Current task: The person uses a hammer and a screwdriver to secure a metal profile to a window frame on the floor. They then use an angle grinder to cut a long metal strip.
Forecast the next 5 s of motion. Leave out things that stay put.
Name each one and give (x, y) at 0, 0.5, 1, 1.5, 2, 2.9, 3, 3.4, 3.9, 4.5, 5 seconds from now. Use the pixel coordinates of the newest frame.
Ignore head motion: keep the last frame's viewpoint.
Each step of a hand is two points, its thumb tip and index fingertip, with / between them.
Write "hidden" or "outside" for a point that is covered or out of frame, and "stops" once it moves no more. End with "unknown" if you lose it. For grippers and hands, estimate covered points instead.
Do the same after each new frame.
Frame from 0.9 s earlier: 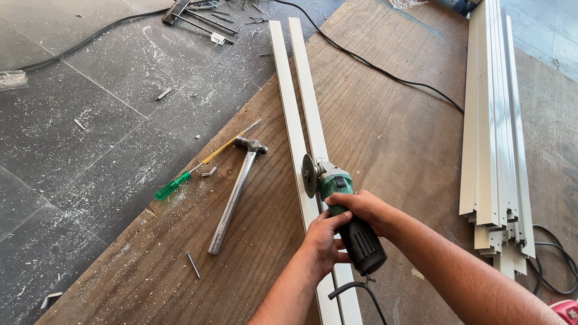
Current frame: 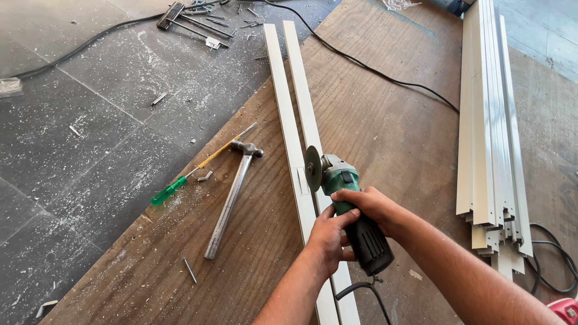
green and black angle grinder: (350, 208) (343, 202) (340, 200) (340, 200) (344, 202) (375, 200) (372, 199) (367, 196) stops
left hand: (356, 211)/(352, 203) (347, 203)/(344, 199) (343, 200)/(342, 197) (343, 202)/(340, 199) (349, 204)/(344, 199) (383, 200)/(373, 194) (380, 199)/(371, 193) (373, 195)/(366, 193) stops
right hand: (336, 194)/(341, 210) (328, 189)/(331, 203) (326, 187)/(328, 201) (325, 188)/(329, 203) (330, 189)/(334, 203) (362, 185)/(363, 201) (359, 185)/(360, 201) (353, 183)/(354, 198) stops

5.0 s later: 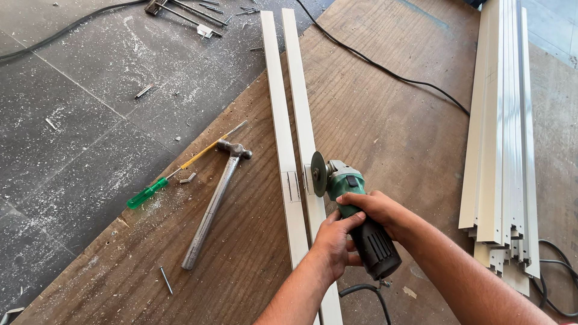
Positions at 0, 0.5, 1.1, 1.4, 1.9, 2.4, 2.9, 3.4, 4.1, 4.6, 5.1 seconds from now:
green and black angle grinder: (358, 212) (358, 209) (358, 208) (361, 210) (375, 220) (425, 262) (479, 280) (453, 273) (436, 286) (428, 275) (424, 227)
white metal strip with cut slots: (288, 177) (288, 177) (288, 177) (288, 177) (288, 177) (290, 182) (290, 176) (292, 151) (262, 179) stops
white metal strip with cut slots: (307, 168) (307, 168) (307, 168) (307, 168) (307, 168) (314, 178) (308, 175) (305, 153) (275, 177) (283, 203) (285, 195)
left hand: (362, 213)/(358, 208) (361, 211)/(356, 206) (361, 211)/(357, 206) (366, 213)/(360, 207) (381, 228)/(369, 213) (343, 282)/(301, 245) (330, 266)/(305, 232) (280, 238)/(270, 201) (224, 271)/(233, 238) (224, 288)/(237, 255) (223, 289)/(239, 252)
right hand: (342, 198)/(346, 214) (342, 195)/(345, 211) (341, 195)/(345, 209) (345, 196)/(348, 210) (366, 204)/(361, 219) (421, 250)/(406, 263) (476, 280)/(454, 290) (446, 266)/(426, 277) (429, 280)/(418, 284) (410, 268)/(409, 270) (405, 233)/(408, 226)

